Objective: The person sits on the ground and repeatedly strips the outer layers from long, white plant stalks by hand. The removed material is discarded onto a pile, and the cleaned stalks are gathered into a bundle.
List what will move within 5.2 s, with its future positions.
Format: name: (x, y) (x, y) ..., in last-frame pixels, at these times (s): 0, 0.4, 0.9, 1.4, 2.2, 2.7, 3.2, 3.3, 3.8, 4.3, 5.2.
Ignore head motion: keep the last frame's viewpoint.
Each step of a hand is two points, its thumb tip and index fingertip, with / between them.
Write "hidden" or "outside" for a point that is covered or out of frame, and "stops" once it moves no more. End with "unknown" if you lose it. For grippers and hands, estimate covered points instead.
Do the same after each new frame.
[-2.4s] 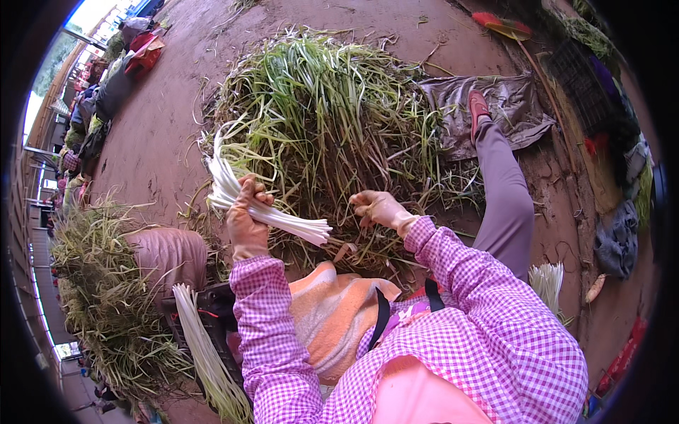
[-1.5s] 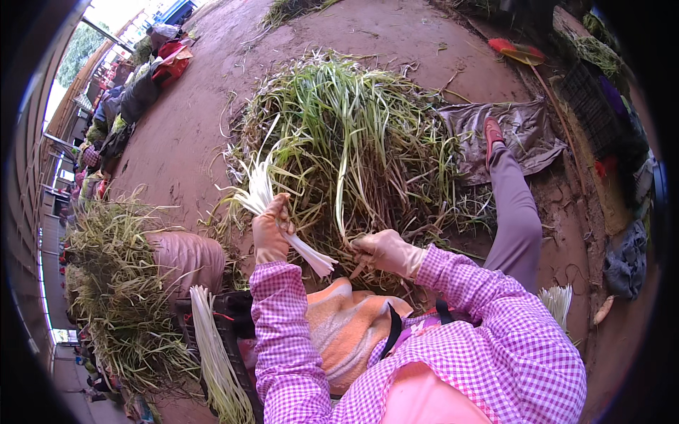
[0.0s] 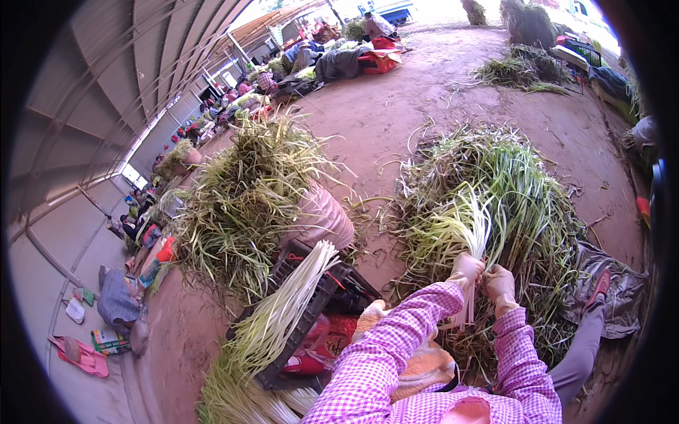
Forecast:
bundle of peeled white stalks: (471, 260) (466, 257) (465, 251) (483, 258) (461, 248) (465, 256) (456, 246) (455, 245) (458, 248) (459, 253) (465, 262)
long leafy stalk: (492, 260) (483, 277) (482, 263) (500, 254) (479, 266) (476, 273) (461, 264) (459, 265) (463, 259) (474, 252) (473, 282)
left hand: (484, 264)/(484, 266) (474, 264)/(473, 265) (487, 257)/(478, 260) (492, 265)/(488, 267) (477, 240)/(482, 246) (481, 252)/(483, 255) (474, 240)/(477, 243) (469, 237)/(473, 241) (472, 243)/(475, 248) (474, 252)/(475, 254) (481, 261)/(482, 264)
right hand: (486, 273)/(486, 277) (511, 276)/(505, 276) (540, 263)/(533, 263) (496, 269)/(496, 276) (505, 284)/(505, 277) (481, 276)/(473, 277) (467, 342)/(466, 340) (475, 360)/(475, 358) (494, 282)/(496, 263) (495, 250)/(492, 242) (476, 285)/(463, 285)

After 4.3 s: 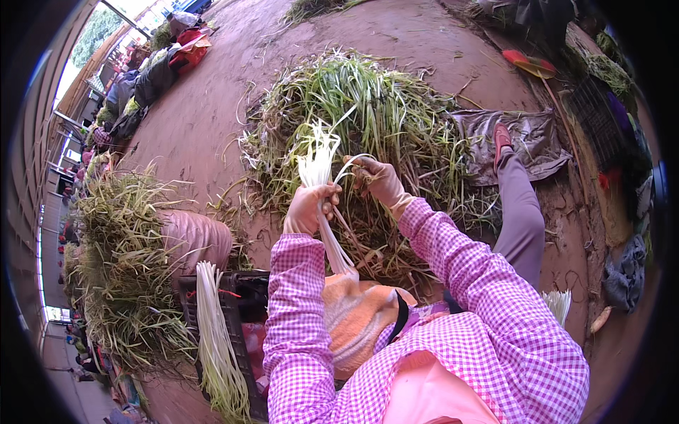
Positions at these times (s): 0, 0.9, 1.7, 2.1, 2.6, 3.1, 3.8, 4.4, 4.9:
bundle of peeled white stalks: (317, 196) (326, 202) (289, 195) (300, 193) (294, 195) (298, 194) (261, 183) (306, 188) (315, 192)
long leafy stalk: (334, 185) (350, 215) (315, 198) (328, 198) (322, 200) (328, 200) hidden hidden hidden
long leafy stalk: hidden hidden hidden hidden hidden hidden (391, 159) (386, 140) (370, 162)
left hand: (332, 186)/(335, 187) (342, 191)/(347, 192) (296, 174)/(307, 175) (307, 173)/(317, 176) (298, 173)/(304, 175) (301, 174)/(309, 175) (237, 161)/(255, 149) (314, 172)/(319, 163) (327, 174)/(334, 177)
right hand: (356, 170)/(349, 164) (354, 216)/(342, 224) (436, 272)/(435, 268) (361, 223)/(362, 197) (399, 259)/(399, 256) (373, 237)/(370, 219) (400, 187)/(396, 185) (388, 165)/(389, 162) (380, 211)/(377, 200)

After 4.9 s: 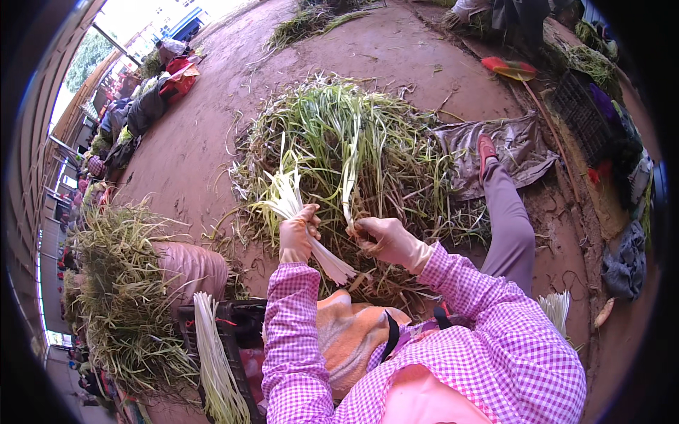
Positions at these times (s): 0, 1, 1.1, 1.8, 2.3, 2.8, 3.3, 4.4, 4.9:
bundle of peeled white stalks: (299, 223) (317, 230) (317, 231) (315, 230) (281, 224) (291, 227) (307, 230) (289, 226) (286, 221)
long leafy stalk: (349, 191) (336, 219) (336, 219) (329, 215) (301, 222) (313, 229) (326, 243) (315, 234) (314, 227)
left hand: (310, 205)/(316, 207) (335, 218)/(332, 214) (336, 220)/(333, 215) (334, 215)/(329, 213) (297, 206)/(293, 206) (303, 206)/(305, 206) (317, 210)/(322, 214) (301, 206)/(305, 210) (291, 202)/(300, 205)
right hand: (362, 238)/(358, 227) (356, 244)/(348, 234) (355, 242)/(347, 234) (344, 217)/(344, 222) (417, 283)/(417, 280) (331, 251)/(330, 253) (345, 262)/(341, 257) (348, 258)/(347, 262) (417, 282)/(415, 277)

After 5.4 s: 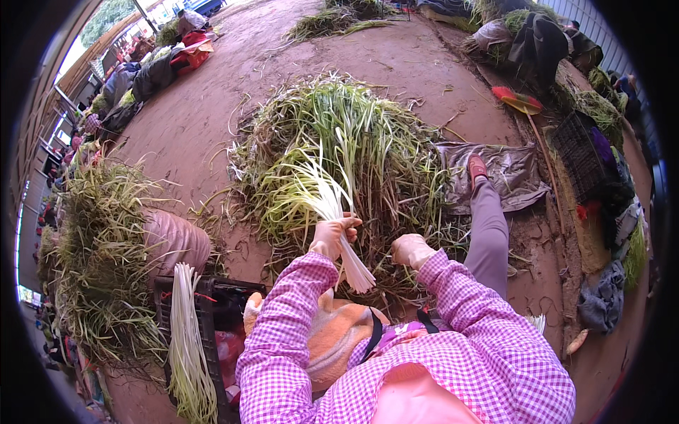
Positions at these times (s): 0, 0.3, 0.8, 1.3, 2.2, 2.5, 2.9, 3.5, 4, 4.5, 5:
bundle of peeled white stalks: (336, 228) (341, 231) (340, 230) (334, 227) (338, 220) (324, 210) (313, 210) (319, 210) (317, 216) (286, 203) (288, 206)
long leafy stalk: (351, 207) (352, 202) (353, 209) (350, 213) (363, 214) hidden hidden hidden hidden hidden hidden
left hand: (350, 217)/(351, 215) (358, 222)/(355, 218) (356, 222)/(357, 221) (348, 213)/(352, 216) (355, 223)/(355, 229) (334, 193)/(340, 195) (318, 190)/(325, 190) (313, 183)/(330, 192) (319, 190)/(324, 188) (278, 176)/(290, 172) (298, 185)/(303, 186)
right hand: (393, 254)/(391, 247) (355, 205)/(355, 189) (353, 207)/(354, 210) (371, 255)/(368, 258) (390, 188)/(392, 191) (440, 172)/(433, 174) (365, 259)/(361, 263) (368, 257)/(362, 259) (378, 231)/(350, 237) (367, 202)/(367, 196) (349, 205)/(345, 199)

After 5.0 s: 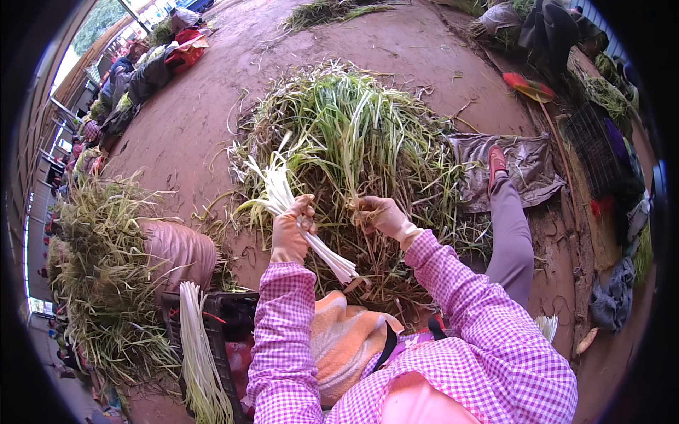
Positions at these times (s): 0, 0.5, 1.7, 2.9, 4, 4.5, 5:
bundle of peeled white stalks: (293, 220) (328, 229) (308, 229) (311, 245) (301, 244) (312, 243) (317, 243)
long leafy stalk: (352, 185) (346, 218) (324, 224) (331, 233) (321, 230) (334, 228) (340, 235)
left hand: (302, 197)/(309, 197) (350, 214)/(345, 214) (321, 208)/(324, 211) (330, 245)/(325, 244) (322, 236)/(319, 237) (331, 238)/(328, 237) (332, 247)/(328, 242)
right hand: (360, 213)/(355, 206) (362, 255)/(359, 244) (373, 238)/(366, 230) (450, 156)/(447, 158) (415, 177)/(420, 160) (362, 219)/(358, 207) (358, 218)/(354, 223)

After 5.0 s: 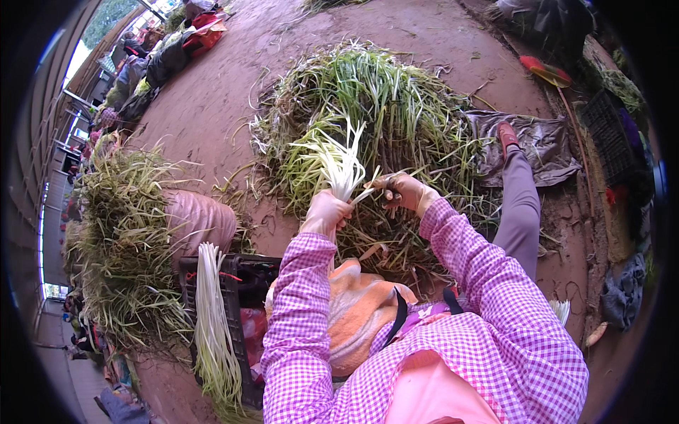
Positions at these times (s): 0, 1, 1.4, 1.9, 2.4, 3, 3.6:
bundle of peeled white stalks: (336, 204) (351, 193) (357, 191) (349, 187) (326, 175) (335, 170) (314, 172)
long leafy stalk: (359, 197) (368, 189) (371, 174) (373, 194) (358, 194) (375, 197) (360, 184)
left hand: (350, 207)/(347, 203) (364, 190)/(367, 196) (371, 182)/(375, 187) (363, 173)/(368, 177) (333, 159)/(338, 161) (340, 153)/(346, 156) (314, 154)/(320, 153)
right hand: (377, 181)/(373, 186) (373, 199)/(369, 196) (431, 144)/(420, 140) (383, 219)/(380, 222) (399, 242)/(404, 253) (420, 249)/(427, 264) (444, 217)/(435, 208)

